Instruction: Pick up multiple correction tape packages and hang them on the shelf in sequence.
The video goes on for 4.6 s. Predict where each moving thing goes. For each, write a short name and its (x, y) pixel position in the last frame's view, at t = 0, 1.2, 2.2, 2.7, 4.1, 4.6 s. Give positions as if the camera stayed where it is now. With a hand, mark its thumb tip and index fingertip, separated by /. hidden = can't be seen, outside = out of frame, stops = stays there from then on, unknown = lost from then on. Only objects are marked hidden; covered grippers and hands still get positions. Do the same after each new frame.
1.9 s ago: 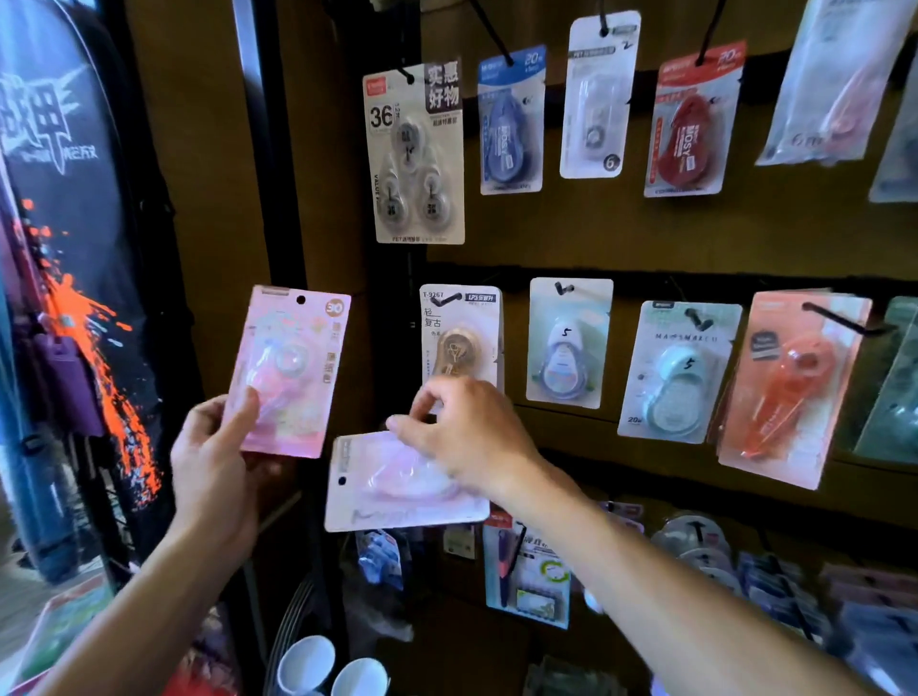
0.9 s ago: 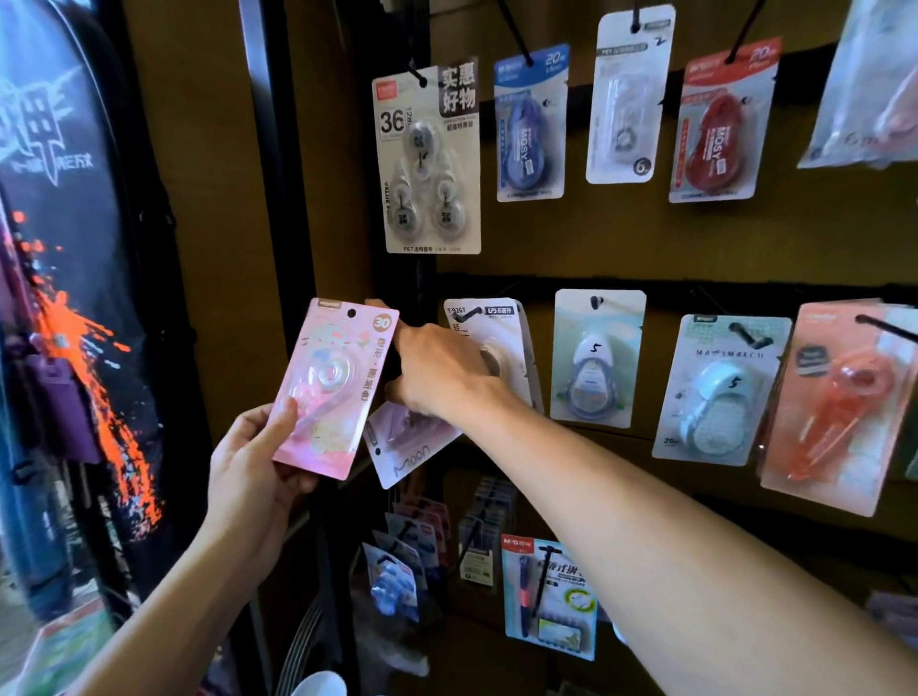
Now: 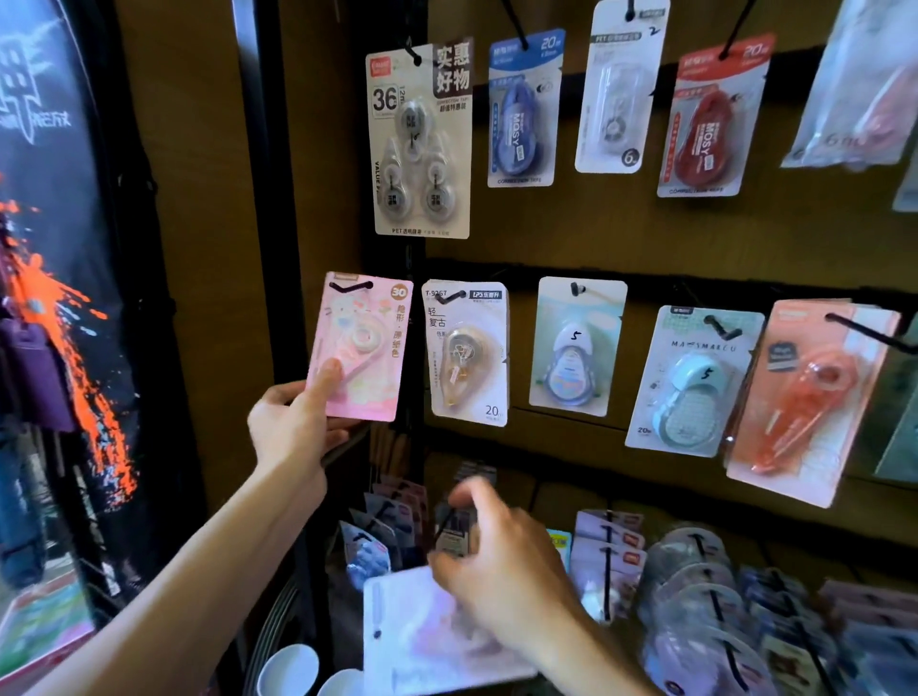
lilac Moon correction tape pack: (445, 631) hidden hidden (876, 694) outside outside

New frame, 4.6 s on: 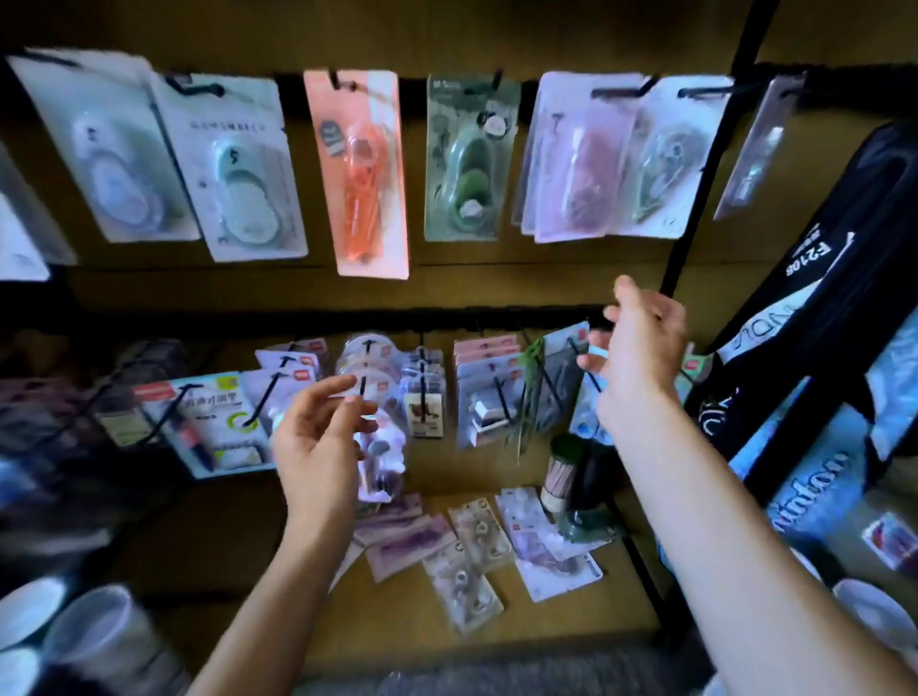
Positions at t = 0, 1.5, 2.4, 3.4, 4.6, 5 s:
cream correction tape pack: (462, 585) (448, 594) (426, 611) (516, 448) outside outside
cream correction tape pack: (480, 534) (469, 534) (492, 585) (659, 406) (102, 368) (129, 361)
left hand: (349, 404)/(358, 389) (451, 606)/(446, 617) (420, 616)/(416, 620) (507, 473)/(509, 443) outside outside
right hand: (617, 301)/(626, 306) (473, 578)/(477, 542) (484, 608)/(507, 588) (661, 432)/(637, 415) (95, 391)/(107, 362) (95, 386)/(142, 365)

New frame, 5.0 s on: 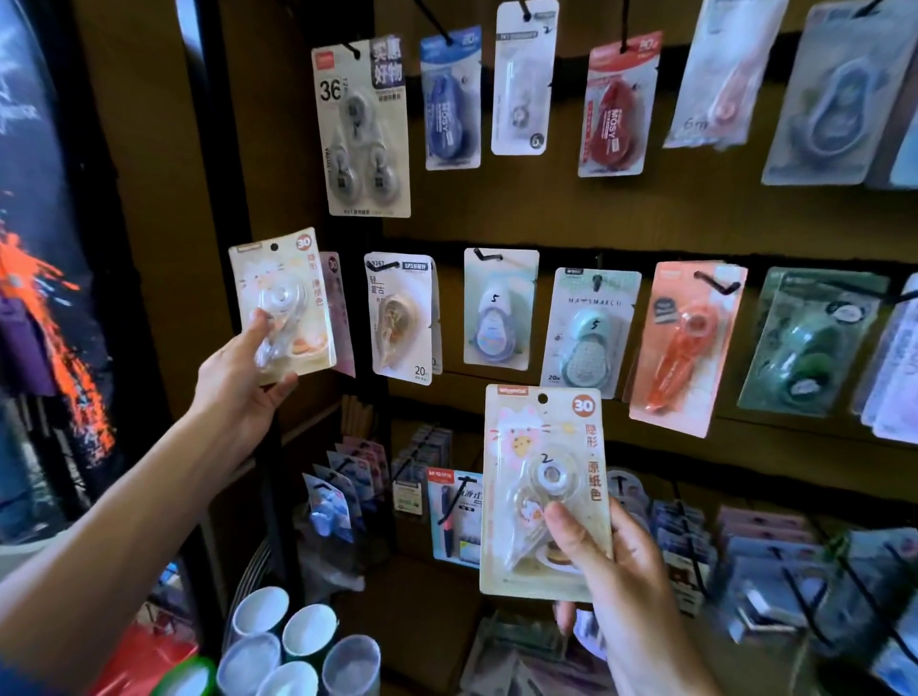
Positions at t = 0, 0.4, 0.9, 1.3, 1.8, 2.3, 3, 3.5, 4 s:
cream correction tape pack: (283, 306) (289, 311) (284, 308) (313, 312) (334, 298) stops
cream correction tape pack: (544, 491) (521, 503) (506, 514) (506, 512) (439, 445) (321, 375) (293, 310) (291, 304) (288, 318)
left hand: (264, 310)/(278, 318) (272, 313)/(286, 323) (274, 316)/(288, 325) (313, 326)/(302, 341) (393, 413)/(378, 365) (366, 391)/(319, 324) (331, 305)/(278, 240) (338, 299)/(284, 232) (338, 310)/(282, 245)
right hand: (538, 511)/(535, 490) (518, 525)/(514, 504) (503, 532)/(499, 508) (503, 525)/(502, 501) (448, 496)/(429, 467) (384, 529)/(393, 461) (435, 590)/(439, 529) (431, 571)/(441, 507) (436, 576)/(450, 492)

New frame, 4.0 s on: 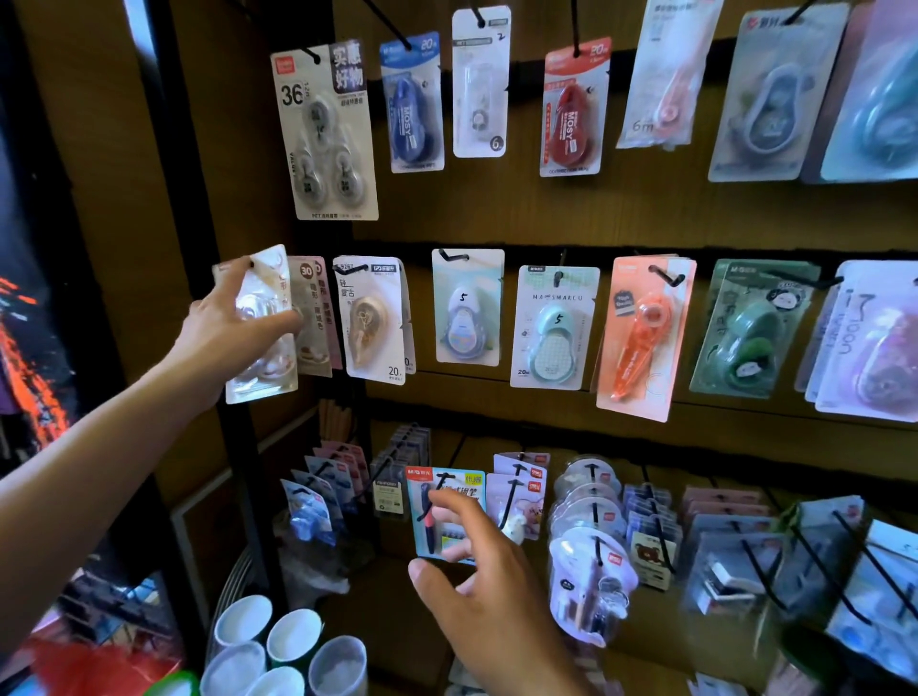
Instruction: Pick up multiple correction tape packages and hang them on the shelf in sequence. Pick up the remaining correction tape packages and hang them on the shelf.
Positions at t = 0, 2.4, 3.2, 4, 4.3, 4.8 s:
purple correction tape pack: hidden outside outside outside outside (681, 682)
left hand: (308, 315)/(248, 252) outside outside outside outside outside

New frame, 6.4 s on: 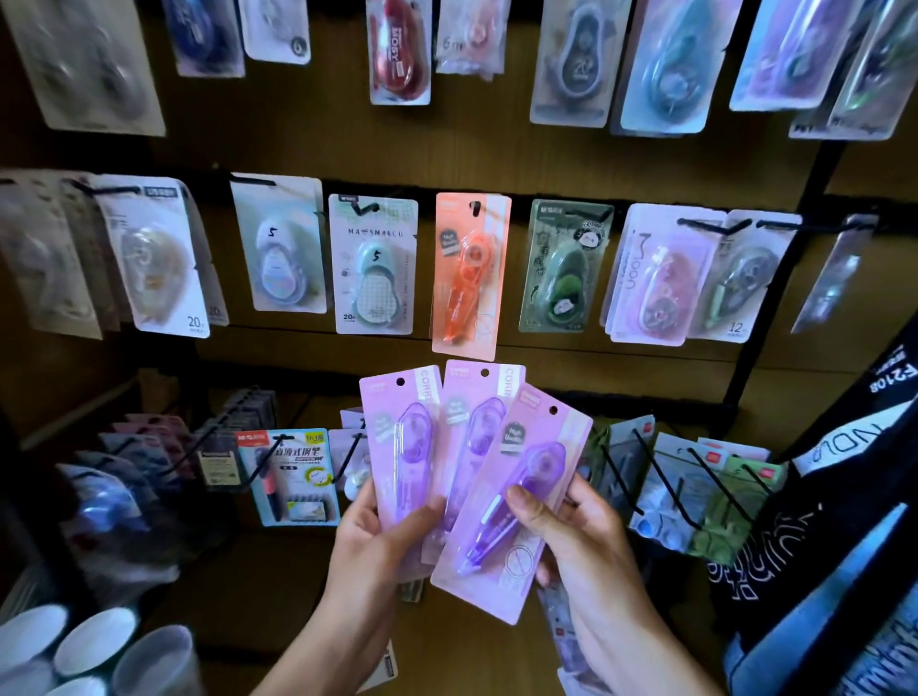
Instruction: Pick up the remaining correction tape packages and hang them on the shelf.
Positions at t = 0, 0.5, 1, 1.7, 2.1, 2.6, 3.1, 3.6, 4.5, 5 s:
purple correction tape pack: (512, 502) (493, 499) (502, 354) (465, 312) (472, 282) (467, 197) hidden hidden hidden hidden
purple correction tape pack: (478, 431) (448, 415) (400, 405) (371, 402) (361, 392) (466, 338) (470, 317) (468, 286) (458, 233) (450, 194)
purple correction tape pack: (406, 452) (377, 451) (318, 430) (287, 428) (279, 424) (330, 425) (328, 426) (318, 425) (463, 305) (466, 318)
left hand: (445, 502)/(428, 471) (463, 512)/(454, 483) (415, 481)/(403, 461) (382, 506)/(383, 460) (374, 498)/(375, 447) (399, 467)/(386, 440) (396, 483)/(381, 440) (371, 473)/(372, 441) (415, 470)/(405, 453) (393, 464)/(396, 456)
right hand: (509, 496)/(512, 478) (482, 502)/(489, 469) (488, 345)/(495, 339) (459, 283)/(459, 295) (489, 317)/(507, 327) (485, 363)/(485, 362) (487, 344)/(482, 347) (475, 307)/(473, 320) (465, 301)/(458, 288) (473, 304)/(468, 303)

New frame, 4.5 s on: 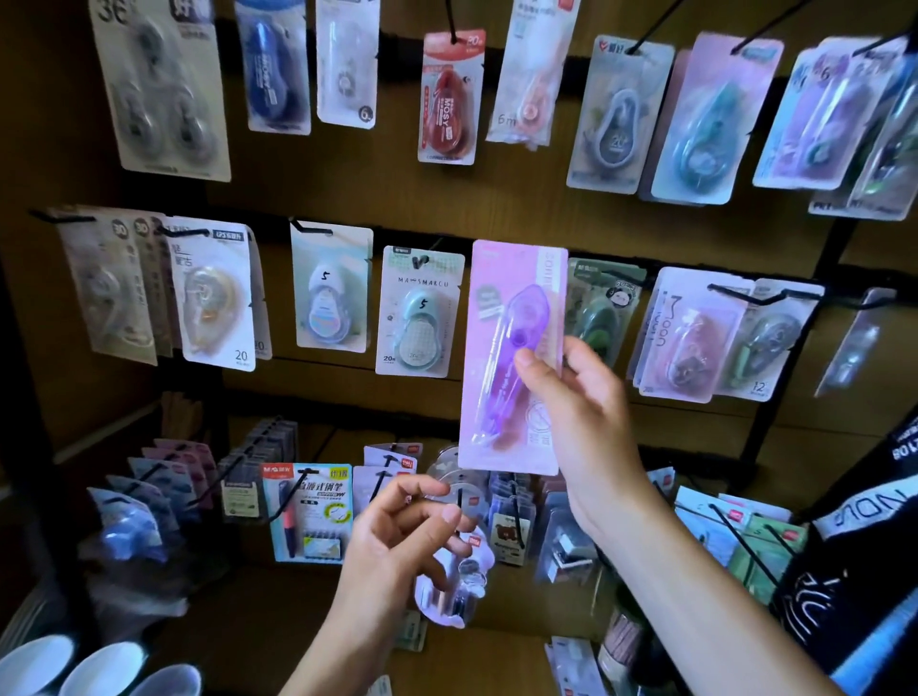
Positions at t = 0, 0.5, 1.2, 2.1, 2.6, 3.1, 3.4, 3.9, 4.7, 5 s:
purple correction tape pack: (505, 289) (505, 256) hidden hidden hidden hidden hidden hidden hidden hidden
purple correction tape pack: (514, 359) (515, 371) (487, 324) stops
white pack with pink correction tape: hidden hidden hidden (348, 652) outside outside outside outside (481, 500) (489, 463)
white pack with blue correction tape: hidden hidden outside outside outside outside outside outside (593, 545) (646, 501)
left hand: (460, 518)/(444, 498) (437, 510)/(437, 502) (391, 566)/(389, 554) outside/(359, 682) outside outside outside outside (480, 549)/(493, 514) (480, 512)/(493, 477)
right hand: (518, 357)/(511, 344) (521, 357)/(515, 356) (576, 558)/(579, 554) outside outside outside outside outside (598, 568)/(594, 530) (622, 538)/(617, 507)

